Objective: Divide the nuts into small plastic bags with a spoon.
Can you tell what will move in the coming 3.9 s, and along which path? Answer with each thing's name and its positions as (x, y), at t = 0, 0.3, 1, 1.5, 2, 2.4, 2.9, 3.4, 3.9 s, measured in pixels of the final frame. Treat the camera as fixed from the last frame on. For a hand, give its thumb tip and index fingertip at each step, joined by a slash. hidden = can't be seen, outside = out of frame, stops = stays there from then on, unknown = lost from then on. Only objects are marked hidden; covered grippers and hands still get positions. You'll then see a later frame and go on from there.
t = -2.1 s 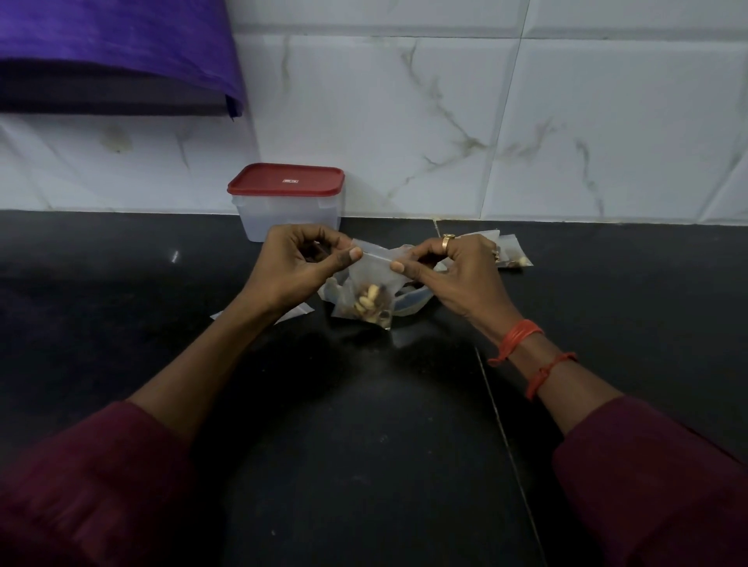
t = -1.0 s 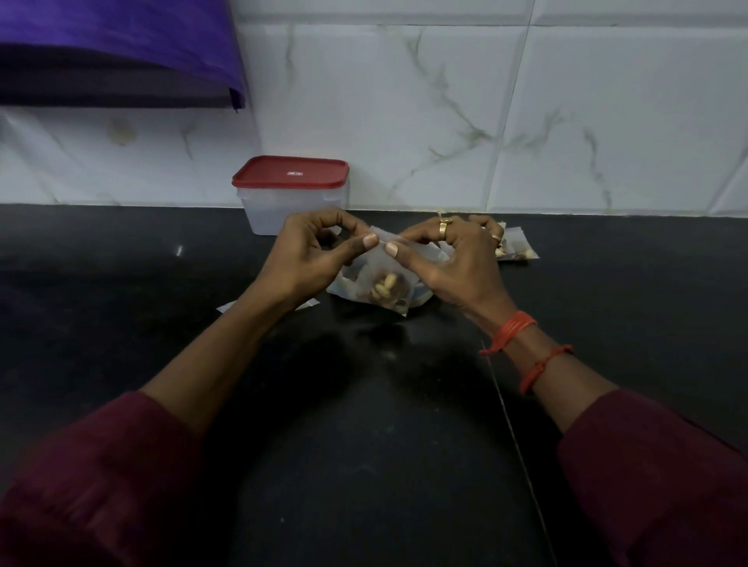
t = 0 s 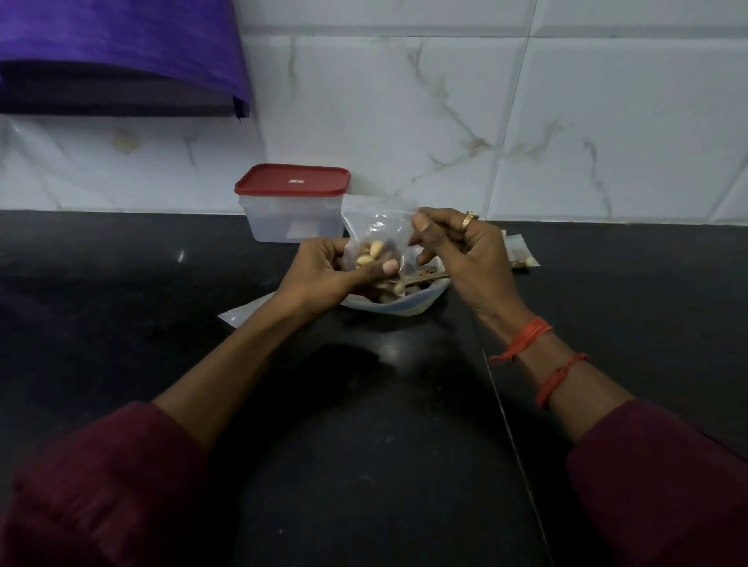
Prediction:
small clear zip bag: (376, 243) (363, 238) (373, 233) (459, 211) (451, 243) stops
small clear zip bag: (247, 312) (247, 312) (247, 312) (247, 312) (247, 312) (247, 312) (267, 316) (284, 296) (367, 270)
left hand: (391, 271)/(390, 264) (380, 257)/(380, 254) (354, 213)/(371, 237) (333, 219)/(344, 222) (333, 221)/(344, 219) (322, 237)/(315, 235) (313, 315)/(278, 294) (314, 297)/(298, 253) (391, 302)/(384, 223)
right hand: (417, 221)/(412, 217) (401, 243)/(398, 239) (396, 254)/(398, 241) (474, 214)/(481, 215) (460, 243)/(473, 236) (443, 211)/(439, 205) (362, 296)/(353, 284) (368, 292)/(358, 283) (398, 250)/(389, 251)

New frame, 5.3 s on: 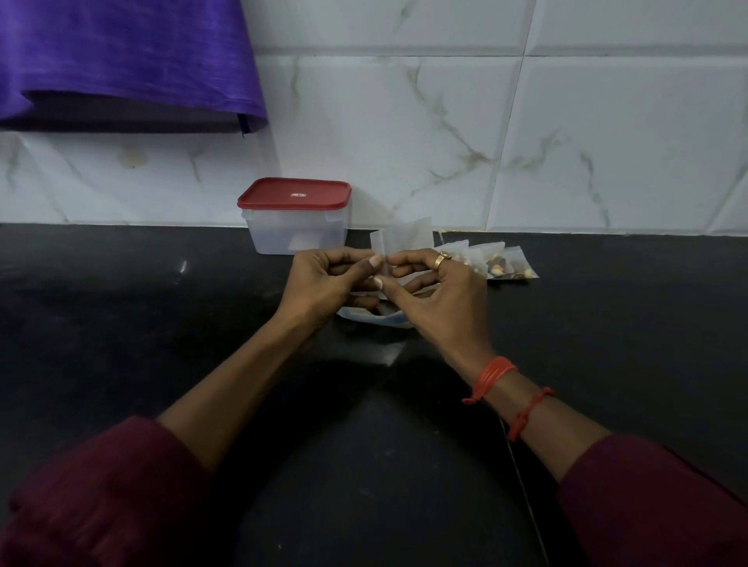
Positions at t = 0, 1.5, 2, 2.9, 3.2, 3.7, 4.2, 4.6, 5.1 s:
small clear zip bag: (400, 248) (380, 281) (381, 269) (385, 295) (383, 297) (350, 265) stops
small wooden spoon: hidden hidden hidden hidden hidden (416, 290) (404, 286) (398, 294) (395, 295)
left hand: (376, 261)/(380, 260) (384, 290)/(381, 297) (391, 276)/(376, 270) (395, 321)/(396, 264) (402, 322)/(394, 269) (369, 264)/(355, 244) (363, 259)/(355, 252) stops
right hand: (379, 273)/(394, 256) (409, 280)/(396, 275) (406, 278)/(394, 261) (391, 298)/(392, 298) (393, 301)/(386, 293) (432, 276)/(442, 268) (409, 290)/(402, 275) (401, 300)/(385, 284) (408, 294)/(381, 284)

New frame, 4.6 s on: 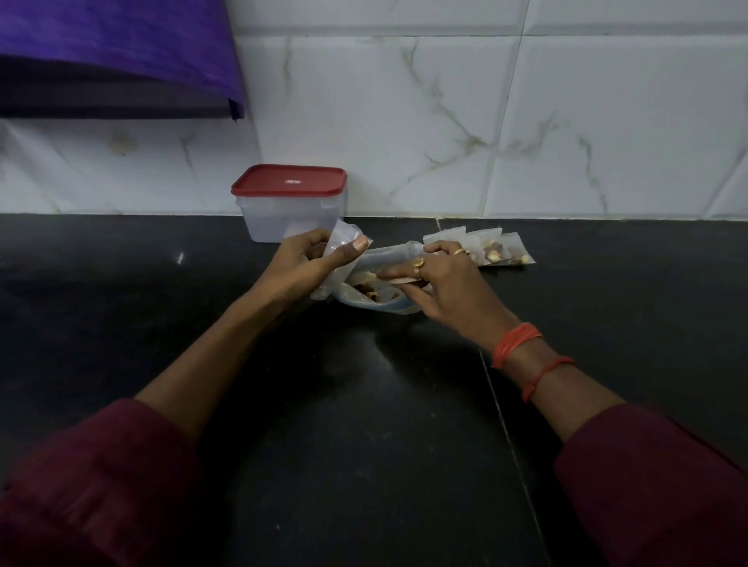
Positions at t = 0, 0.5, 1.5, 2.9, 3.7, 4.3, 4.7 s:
small clear zip bag: (340, 253) (340, 254) (341, 255) (344, 264) (342, 263) (341, 270) (344, 262)
small wooden spoon: (395, 281) (391, 281) (390, 280) (408, 277) (400, 282) (410, 258) (375, 257)
left hand: (360, 241)/(353, 235) (362, 246)/(355, 238) (359, 249)/(356, 243) (361, 272)/(356, 247) (359, 274)/(351, 247) (362, 290)/(352, 241) (365, 276)/(353, 234)
right hand: (398, 286)/(381, 270) (405, 280)/(377, 270) (409, 275)/(374, 267) (428, 260)/(412, 259) (412, 264)/(397, 269) (443, 241)/(430, 250) (391, 254)/(376, 244)

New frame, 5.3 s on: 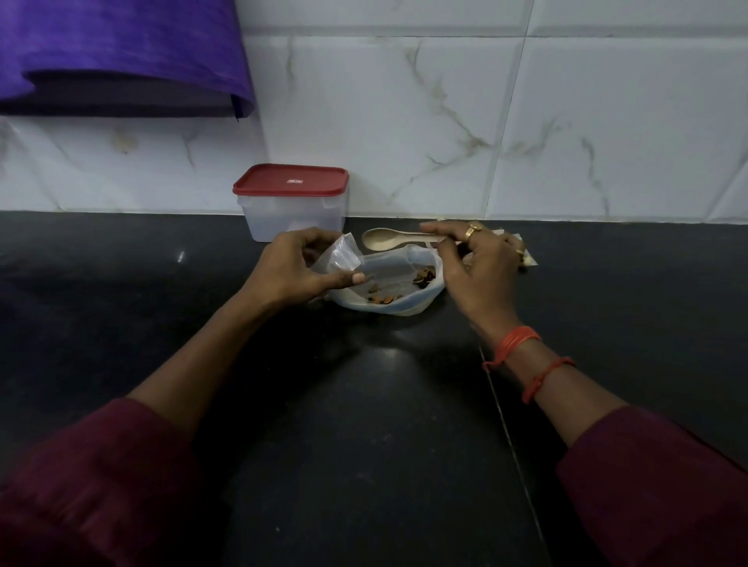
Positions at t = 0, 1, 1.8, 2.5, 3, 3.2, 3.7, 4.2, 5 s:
small wooden spoon: (406, 237) (402, 285) (400, 282) (389, 286) (417, 257) (401, 252) (373, 246) (420, 255) (414, 287)
left hand: (358, 274)/(344, 234) (361, 278)/(348, 245) (358, 276)/(348, 248) (357, 267)/(348, 247) (358, 279)/(347, 245) (365, 276)/(355, 239) (359, 268)/(356, 240) (353, 266)/(350, 244) (355, 269)/(355, 249)
right hand: (443, 233)/(422, 221) (417, 264)/(408, 270) (421, 263)/(410, 267) (411, 273)/(391, 277) (454, 244)/(433, 248) (438, 236)/(415, 237) (405, 245)/(385, 231) (449, 234)/(429, 238) (427, 252)/(427, 274)

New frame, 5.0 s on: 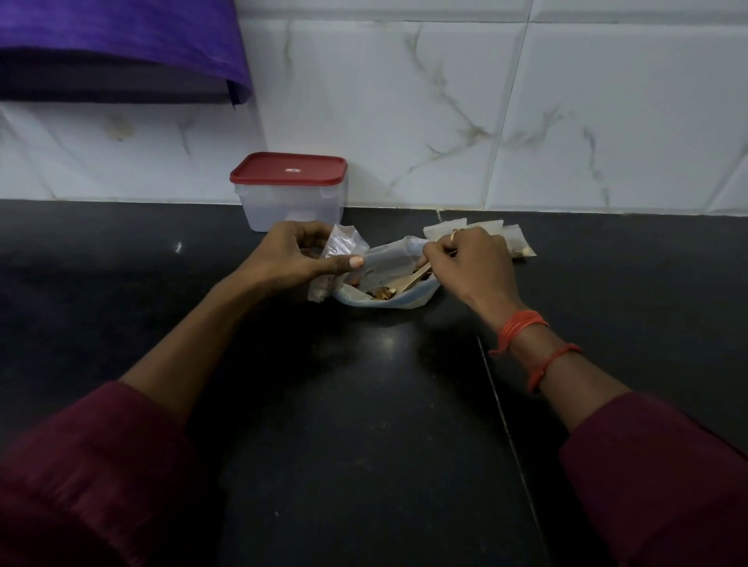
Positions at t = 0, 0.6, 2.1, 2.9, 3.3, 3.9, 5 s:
small wooden spoon: (413, 277) (383, 282) (381, 236) (409, 224) (398, 233) (407, 268) (356, 280)
left hand: (354, 257)/(353, 238) (353, 256)/(352, 237) (355, 260)/(352, 237) (354, 261)/(352, 241) (352, 263)/(349, 239) (346, 278)/(346, 236) (342, 258)/(344, 233)
right hand: (426, 242)/(425, 264) (400, 269)/(387, 290) (409, 240)/(387, 226) (447, 224)/(427, 214) (437, 230)/(417, 220) (426, 240)/(422, 249) (388, 273)/(358, 278)

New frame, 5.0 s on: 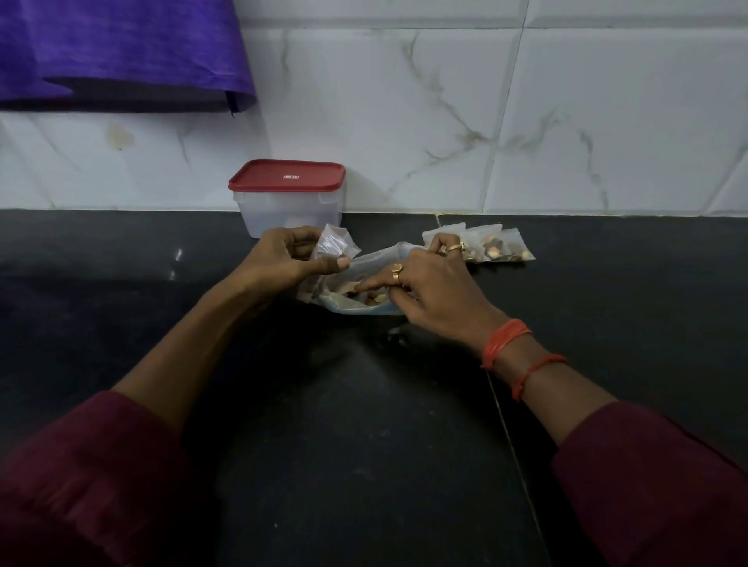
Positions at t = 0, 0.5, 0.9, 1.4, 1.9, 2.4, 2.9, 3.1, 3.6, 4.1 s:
small wooden spoon: (355, 286) (373, 279) (414, 275) (395, 287) (385, 289) (380, 282) (403, 256) (393, 248) (376, 242) (401, 275)
right hand: (386, 279)/(357, 284) (410, 263)/(388, 269) (441, 244)/(421, 257) (419, 254)/(398, 274) (407, 266)/(385, 283) (409, 269)/(385, 279) (444, 248)/(415, 254) (430, 239)/(403, 239) (410, 249)/(389, 233) (428, 244)/(409, 257)

